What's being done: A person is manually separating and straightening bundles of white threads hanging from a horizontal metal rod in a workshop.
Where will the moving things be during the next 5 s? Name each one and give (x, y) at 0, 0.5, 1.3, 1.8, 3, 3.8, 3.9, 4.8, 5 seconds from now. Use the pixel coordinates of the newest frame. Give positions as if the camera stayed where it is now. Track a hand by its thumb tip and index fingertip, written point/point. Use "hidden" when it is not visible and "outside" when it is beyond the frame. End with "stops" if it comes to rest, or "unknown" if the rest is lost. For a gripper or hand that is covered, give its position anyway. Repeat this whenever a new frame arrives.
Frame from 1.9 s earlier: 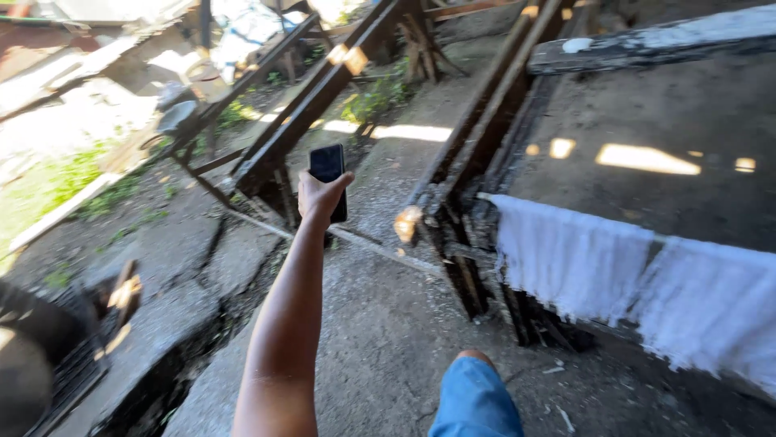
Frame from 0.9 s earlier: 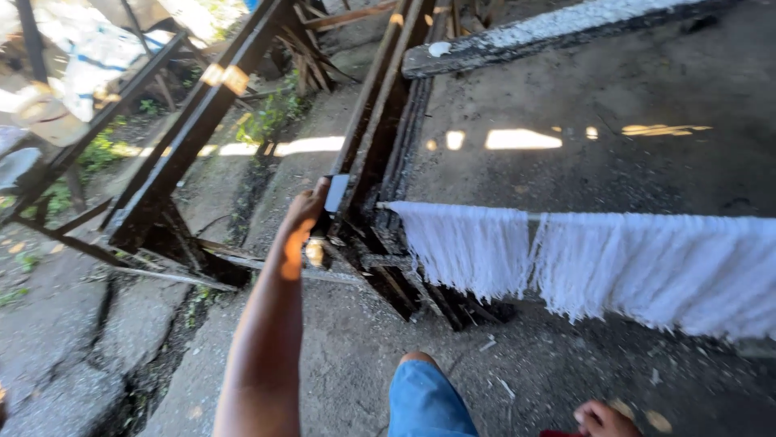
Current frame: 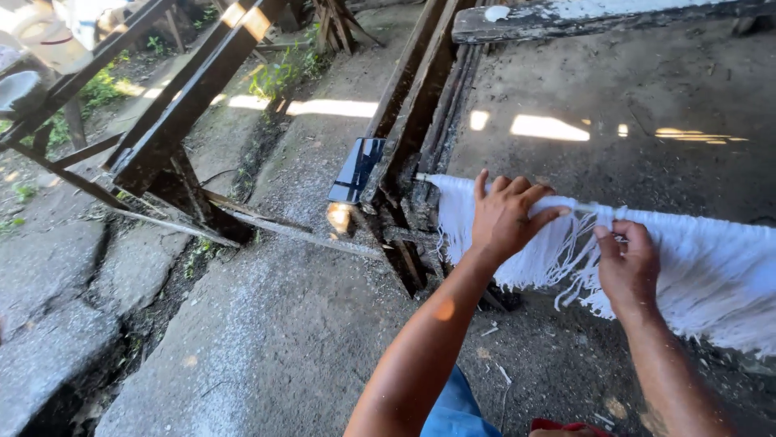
small bundle of white threads: (600, 249) (590, 291) (623, 300) (618, 295) (614, 297) (610, 290) (610, 292) (603, 288) (603, 284)
left hand: (564, 211)/(550, 194) (571, 253)/(574, 244) (587, 315)/(587, 319) (591, 326)/(588, 330) (613, 311)/(611, 320) (602, 310)/(597, 316) (598, 310)/(594, 313) (596, 314)/(589, 319) (565, 289)/(572, 289)
right hand: (599, 227)/(609, 225) (587, 300)/(569, 317) (620, 307)/(617, 318) (613, 305)/(613, 316) (601, 332)/(595, 340) (622, 325)/(620, 328) (632, 325)/(626, 326) (605, 302)/(601, 308) (632, 305)/(627, 308)

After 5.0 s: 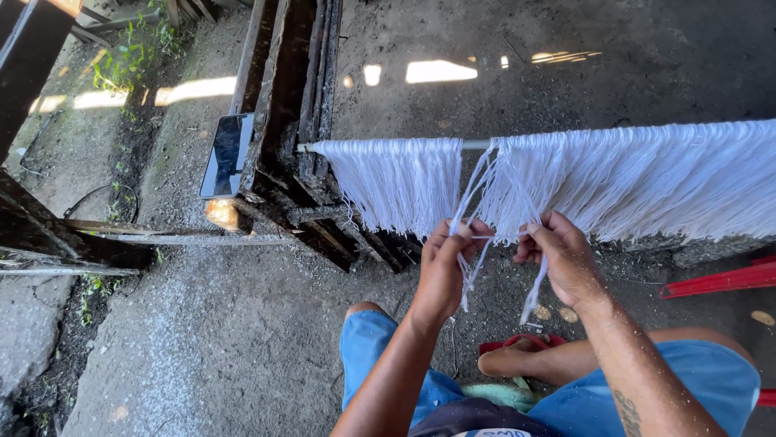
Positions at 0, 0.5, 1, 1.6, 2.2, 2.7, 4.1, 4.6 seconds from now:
small bundle of white threads: (502, 215) (503, 215) (508, 216) (497, 227) (451, 190) hidden hidden hidden
small bundle of white threads: hidden hidden hidden hidden hidden (506, 211) (507, 231) hidden
left hand: (468, 230)/(475, 228) (509, 226)/(506, 225) (479, 219)/(487, 224) (500, 294)/(507, 312) (447, 152)/(456, 126) (455, 153)/(459, 137) (508, 305)/(510, 310) (421, 148)/(412, 122)
right hand: (530, 227)/(527, 231) (510, 229)/(506, 238) (548, 218)/(540, 224) (518, 242)/(477, 260) (486, 221)/(480, 208) (511, 166)/(502, 167) (514, 260)/(490, 264) (569, 206)/(583, 176)

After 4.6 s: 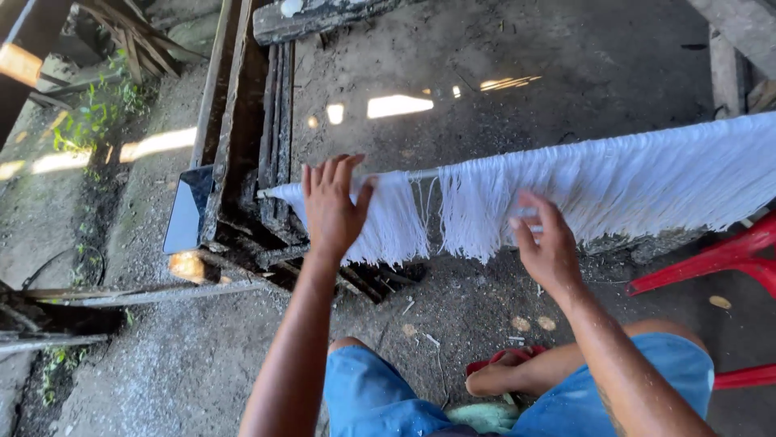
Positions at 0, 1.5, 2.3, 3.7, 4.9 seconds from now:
left hand: (373, 181)/(361, 158) (388, 184)/(366, 182) (505, 239)/(501, 242) (510, 274)/(505, 276) (504, 275)/(502, 284)
right hand: (513, 220)/(522, 191) (508, 194)/(509, 170) (499, 289)/(488, 305) (502, 264)/(499, 268) (547, 271)/(535, 268)

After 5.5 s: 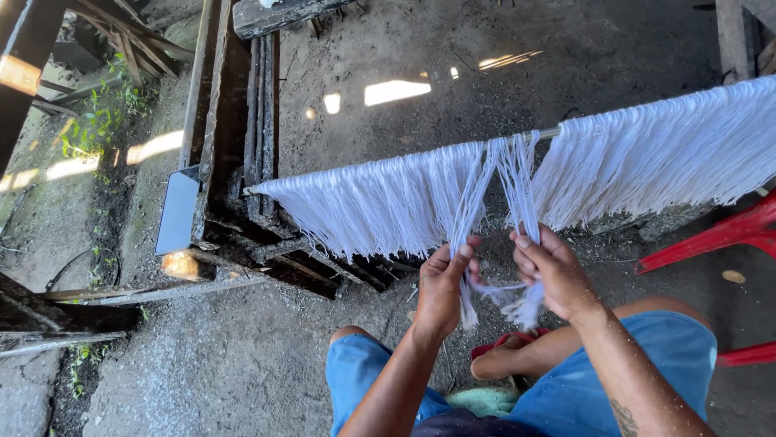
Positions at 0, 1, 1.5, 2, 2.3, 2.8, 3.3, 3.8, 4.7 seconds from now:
small bundle of white threads: (495, 225) (502, 214) (502, 221) (490, 222) (495, 224) (502, 219) (495, 219) (507, 215) (513, 227)
left hand: (468, 246)/(478, 243) (485, 264)/(483, 280) (484, 247)/(485, 253) (480, 252)/(482, 261) (482, 256)/(480, 251) (480, 262)/(475, 260) (477, 240)/(477, 237) (481, 232)/(483, 236) (511, 319)/(517, 339)
right hand: (520, 239)/(512, 237) (527, 219)/(531, 221) (508, 252)/(505, 252) (487, 236)/(488, 237) (484, 242)/(480, 238) (492, 237)/(487, 239) (483, 251)/(484, 251) (506, 235)/(507, 234) (512, 260)/(482, 266)

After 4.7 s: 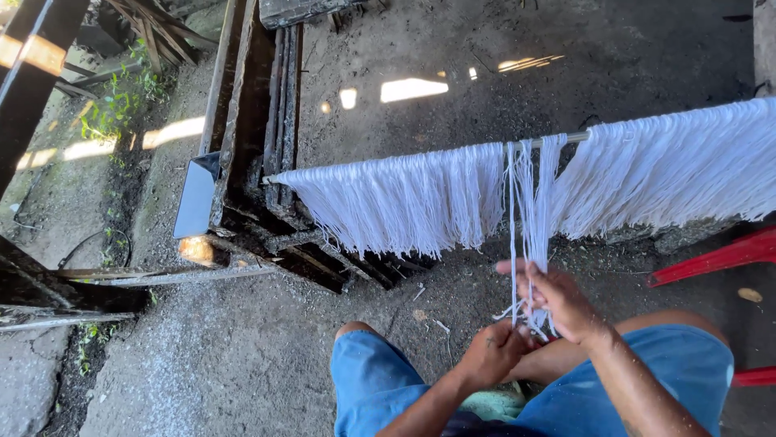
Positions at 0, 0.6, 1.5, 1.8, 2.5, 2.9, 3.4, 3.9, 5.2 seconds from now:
small bundle of white threads: (532, 233) (492, 189) hidden hidden hidden hidden hidden hidden hidden
small bundle of white threads: hidden hidden (513, 204) (516, 225) (516, 229) (515, 227) (505, 232) (506, 231) (541, 224)
left hand: (526, 326)/(530, 347) (486, 164)/(495, 138) (490, 170)/(478, 150) (482, 170)/(482, 143) (511, 260)/(509, 264) (500, 246)/(503, 251) (491, 261)/(494, 255) (493, 277)/(485, 284) (516, 293)/(520, 313)
right hand: (530, 266)/(497, 271) (513, 182)/(508, 168) (509, 173)/(499, 170) (503, 239)/(493, 273) (519, 241)/(515, 236) (521, 258)/(527, 259) (541, 253)/(542, 259) (537, 258)/(533, 258) (537, 253)/(529, 263)

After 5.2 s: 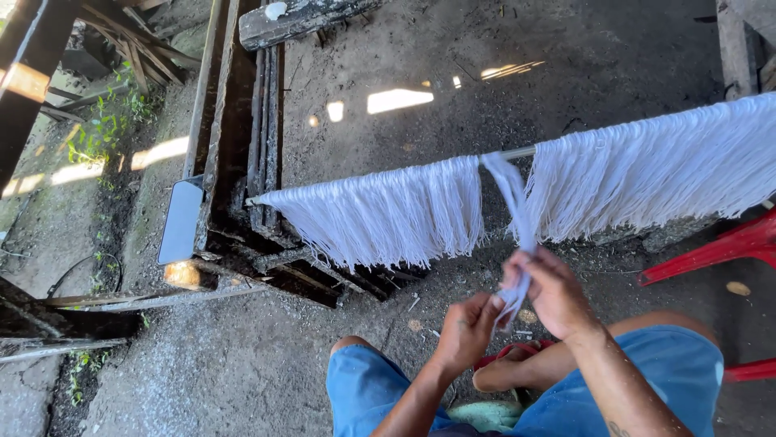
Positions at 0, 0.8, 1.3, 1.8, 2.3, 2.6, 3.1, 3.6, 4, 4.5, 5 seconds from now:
small bundle of white threads: (523, 231) (470, 207) hidden hidden hidden hidden hidden hidden hidden hidden hidden
small bundle of white threads: hidden hidden (510, 224) (504, 236) (510, 239) (510, 243) (502, 245) stops
left hand: (502, 301)/(507, 321) (456, 179)/(464, 161) (460, 182)/(453, 163) (509, 253)/(507, 258) (496, 261)/(500, 268) (519, 263)/(516, 263) (498, 263)/(500, 258) (510, 269)/(511, 274) (506, 270)/(509, 271) (507, 265)/(515, 269) (523, 279)/(516, 277)
right hand: (521, 260)/(514, 270) (474, 183)/(470, 180) (502, 202)/(487, 212) (502, 308)/(493, 302) (538, 256)/(534, 258) (516, 272)/(519, 275) (527, 274)/(526, 283) (531, 282)/(532, 292) (544, 277)/(541, 283) (514, 334)/(500, 351) (514, 264)/(505, 257)

